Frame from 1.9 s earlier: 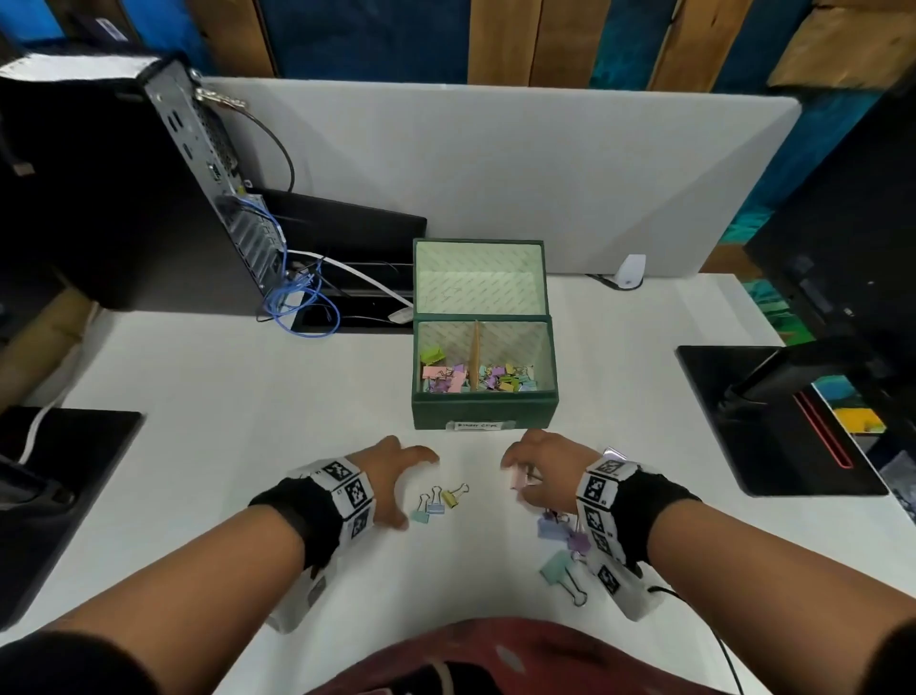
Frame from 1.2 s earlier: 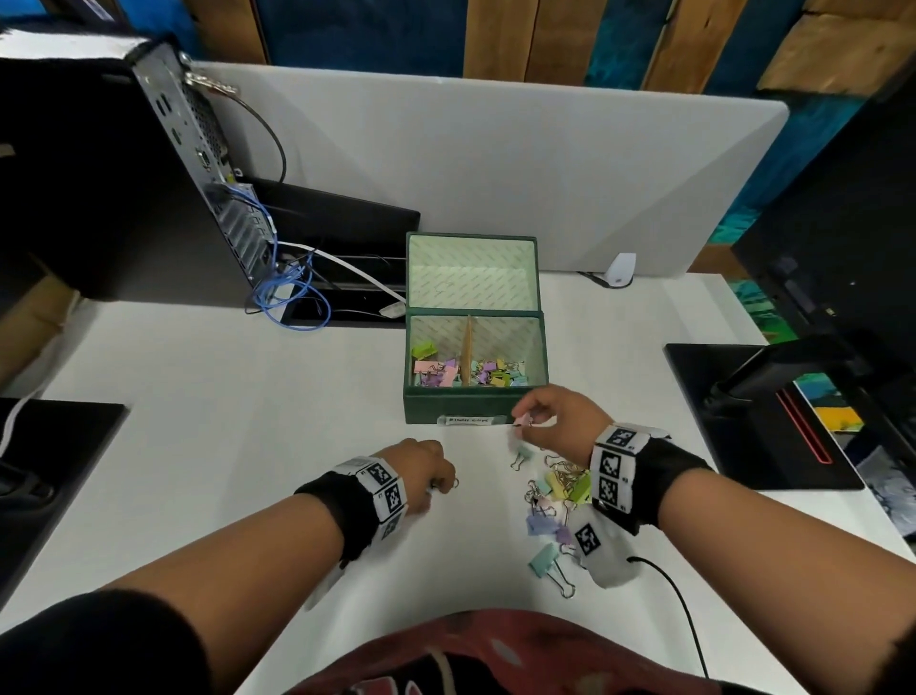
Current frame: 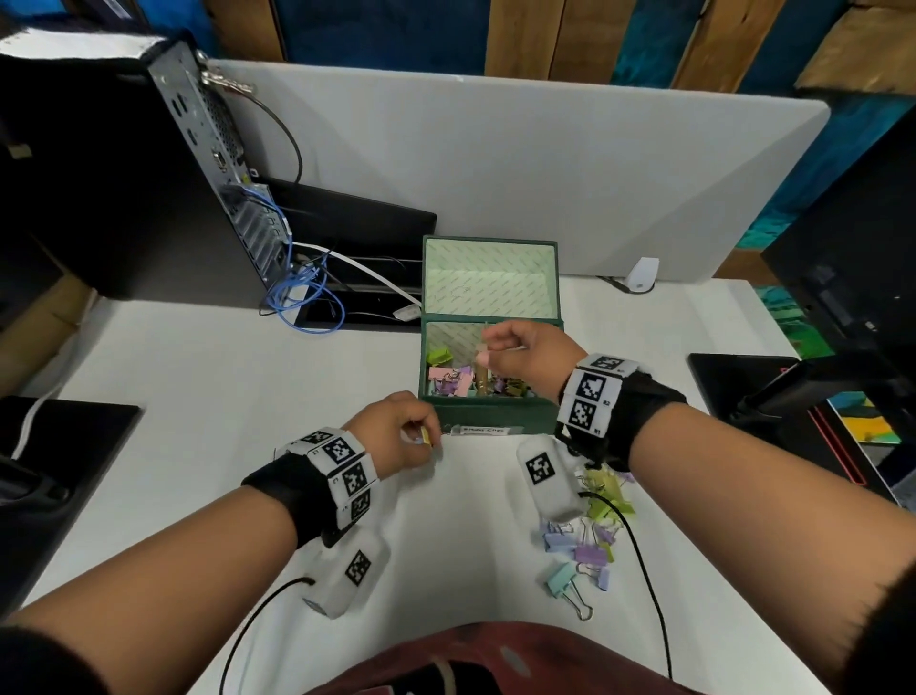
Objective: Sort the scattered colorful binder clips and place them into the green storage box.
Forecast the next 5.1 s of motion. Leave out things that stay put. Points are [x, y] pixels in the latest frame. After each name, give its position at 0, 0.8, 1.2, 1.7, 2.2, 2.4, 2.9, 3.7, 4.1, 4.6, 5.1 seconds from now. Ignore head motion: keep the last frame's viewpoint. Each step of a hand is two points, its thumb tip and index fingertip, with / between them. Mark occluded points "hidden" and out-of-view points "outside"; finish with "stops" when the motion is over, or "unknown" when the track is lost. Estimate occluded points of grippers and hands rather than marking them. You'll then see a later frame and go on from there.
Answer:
large purple binder clip: hidden [629, 469] [628, 478] [575, 488] [574, 479] stops
large lime green binder clip: hidden [598, 505] [598, 505] [548, 503] [535, 491] stops
light blue binder clip: [560, 542] [560, 542] [560, 542] [558, 544] [532, 523] stops
small mint binder clip: [539, 468] [539, 468] [540, 467] [515, 472] [492, 477] [489, 482] [488, 488] [470, 469] [479, 433] [496, 373] hidden
small purple binder clip: hidden [613, 536] [613, 536] [613, 536] [613, 536] [610, 535] [605, 531] [616, 490] [577, 375] hidden hidden
bunch of small pastel binder clips: [425, 434] [517, 358] hidden hidden hidden hidden hidden hidden hidden hidden hidden
left hand: [426, 451]/[443, 446] [527, 357]/[532, 355] [548, 469]/[556, 447] [543, 545]/[556, 458] [491, 520]/[507, 455] [484, 521]/[512, 472] [492, 504]/[504, 491] [480, 484]/[487, 469] [488, 446]/[494, 434] [500, 390]/[517, 367] [502, 427]/[513, 416]
right hand: [476, 354]/[478, 334] [638, 453]/[624, 443] [612, 503]/[606, 454] [569, 511]/[560, 468] [609, 558]/[609, 514] [597, 593]/[585, 528] [589, 543]/[575, 525] [604, 508]/[600, 498] [562, 385]/[566, 372] [609, 433]/[607, 427] [617, 556]/[603, 516]

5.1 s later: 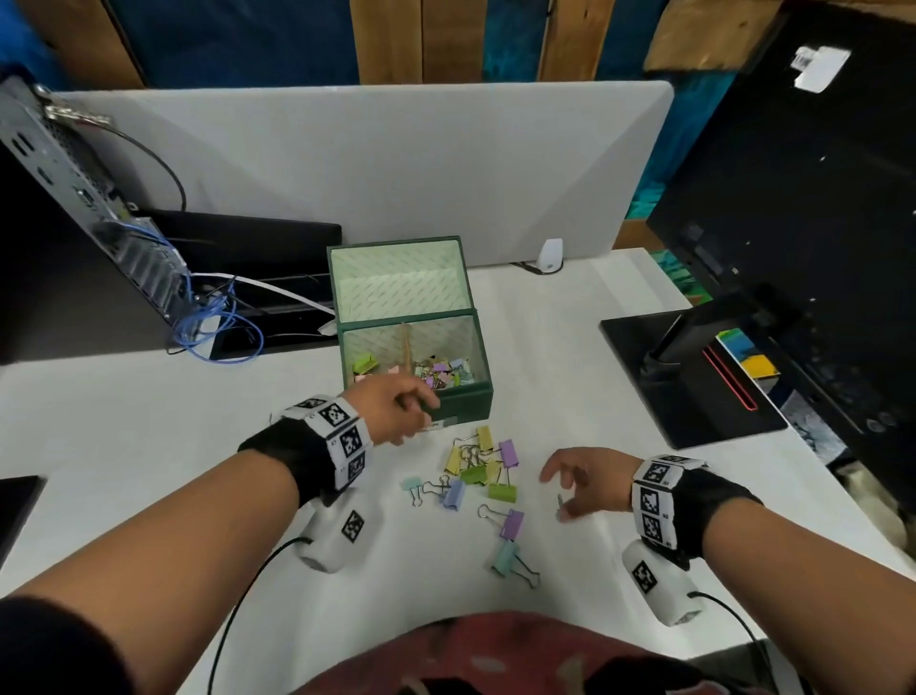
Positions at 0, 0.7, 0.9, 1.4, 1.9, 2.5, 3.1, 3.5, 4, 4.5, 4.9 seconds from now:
light blue binder clip: [454, 494] [454, 494] [454, 494] [454, 494] [454, 494] [454, 494] [418, 501] [418, 492] [500, 412] [491, 394] [425, 363]
small teal binder clip: [412, 486] [413, 490] [415, 493] [416, 498] [395, 499] [424, 358] hidden hidden hidden hidden hidden
small pale blue binder clip: [563, 504] [544, 509] [543, 503] [516, 437] [438, 356] hidden hidden hidden hidden hidden hidden
left hand: [430, 419]/[439, 407] [415, 500]/[417, 479] [413, 498]/[430, 470] [408, 499]/[411, 497] [395, 510]/[410, 485] [429, 364]/[429, 354] [411, 503]/[432, 463] [433, 516]/[448, 478] [461, 503]/[448, 482] [450, 496]/[435, 479] [397, 458]/[392, 449]
right hand: [557, 518]/[541, 484] [561, 529]/[552, 509] [567, 517]/[561, 506] [535, 453]/[533, 444] [474, 365]/[453, 357] [497, 418]/[482, 418] [462, 523]/[419, 508] [458, 507]/[447, 512] [515, 435]/[508, 433] [504, 414]/[497, 414] [444, 375]/[439, 376]

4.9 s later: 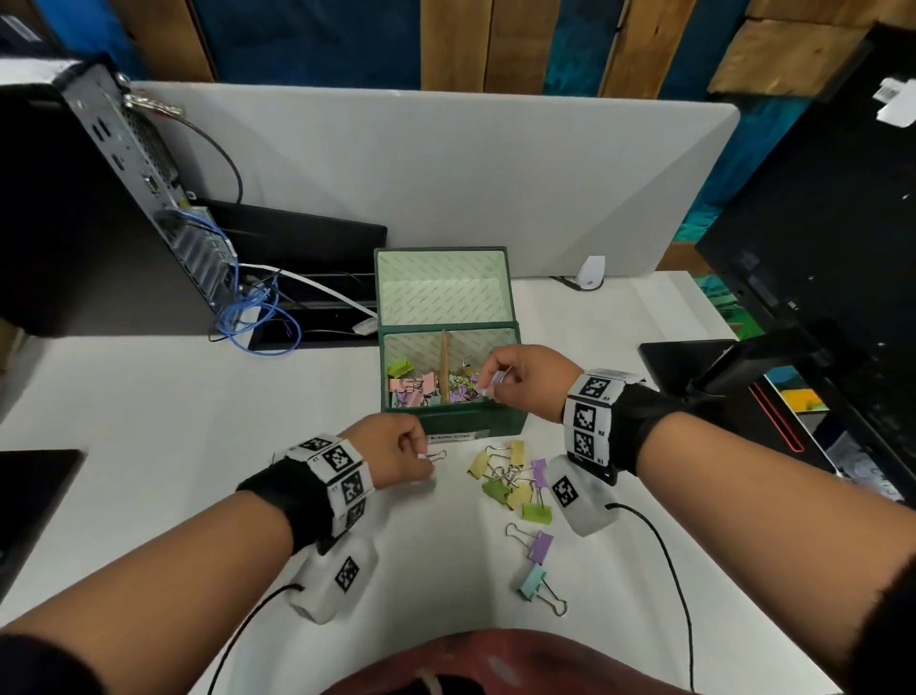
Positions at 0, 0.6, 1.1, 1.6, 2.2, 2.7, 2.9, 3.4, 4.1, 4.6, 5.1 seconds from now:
large purple binder clip: [540, 471] [540, 471] [540, 471] [539, 486] [545, 484] [550, 483] [552, 467] [427, 358] [415, 378] [406, 391] [406, 391]
large lime green binder clip: [537, 512] [537, 512] [537, 512] [535, 504] [557, 511] [575, 516] [575, 516] [575, 516] [575, 516] [575, 516] [577, 525]
large lime green binder clip: [497, 489] [497, 489] [497, 489] [491, 493] [484, 488] [465, 483] [457, 477] [404, 352] [420, 374] [419, 384] [419, 384]
large yellow binder clip: [517, 453] [517, 453] [517, 453] [517, 453] [517, 453] [517, 453] [517, 453] [517, 453] [517, 453] [521, 454] [567, 472]
large yellow binder clip: [520, 496] [520, 496] [520, 496] [520, 496] [520, 496] [520, 496] [520, 496] [520, 496] [520, 496] [524, 509] [524, 517]
left hand: [430, 468]/[426, 458] [461, 385]/[454, 375] [509, 442]/[512, 416] [485, 504]/[481, 480] [487, 501]/[494, 477] [460, 498]/[476, 476] [461, 504]/[473, 474] [411, 370]/[413, 343] [446, 380]/[445, 370] [491, 519]/[518, 497] [502, 516]/[530, 504]
right hand: [484, 389]/[480, 390] [555, 400]/[540, 403] [560, 492]/[537, 459] [532, 515]/[511, 479] [532, 504]/[524, 489] [555, 495]/[544, 481] [536, 457]/[525, 446] [438, 341]/[429, 330] [566, 480]/[550, 454] [559, 480]/[506, 457] [578, 541]/[548, 486]

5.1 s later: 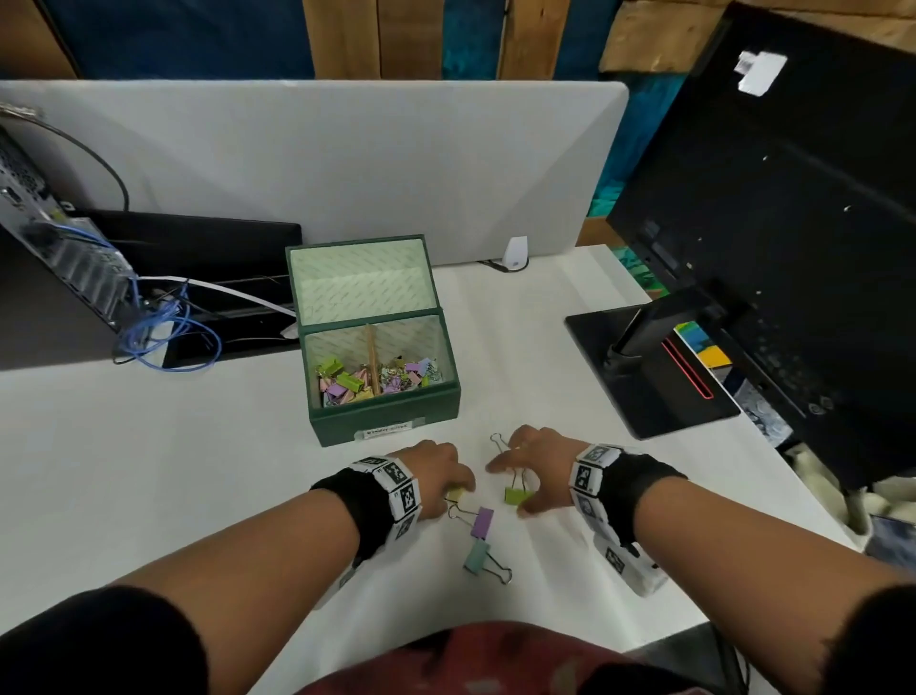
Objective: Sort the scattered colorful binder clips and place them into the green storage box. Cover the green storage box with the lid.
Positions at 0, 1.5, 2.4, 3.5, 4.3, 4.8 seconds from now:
large teal binder clip: [478, 557] [478, 557] [478, 557] [388, 419] [329, 378] [329, 378]
large purple binder clip: [481, 523] [481, 523] [492, 515] [505, 424] [347, 375] hidden
large lime green binder clip: [517, 496] [340, 377] hidden hidden hidden hidden
large yellow binder clip: [455, 494] [316, 378] hidden hidden hidden hidden
left hand: [443, 499]/[471, 483] [322, 381]/[322, 365] [375, 406]/[382, 382] [398, 435]/[391, 405] [328, 391]/[312, 324] [323, 411]/[311, 339]
right hand: [518, 510]/[488, 463] [361, 363]/[327, 344] [495, 522]/[476, 520] [504, 431]/[493, 433] [367, 359]/[345, 351] [425, 284]/[440, 289]

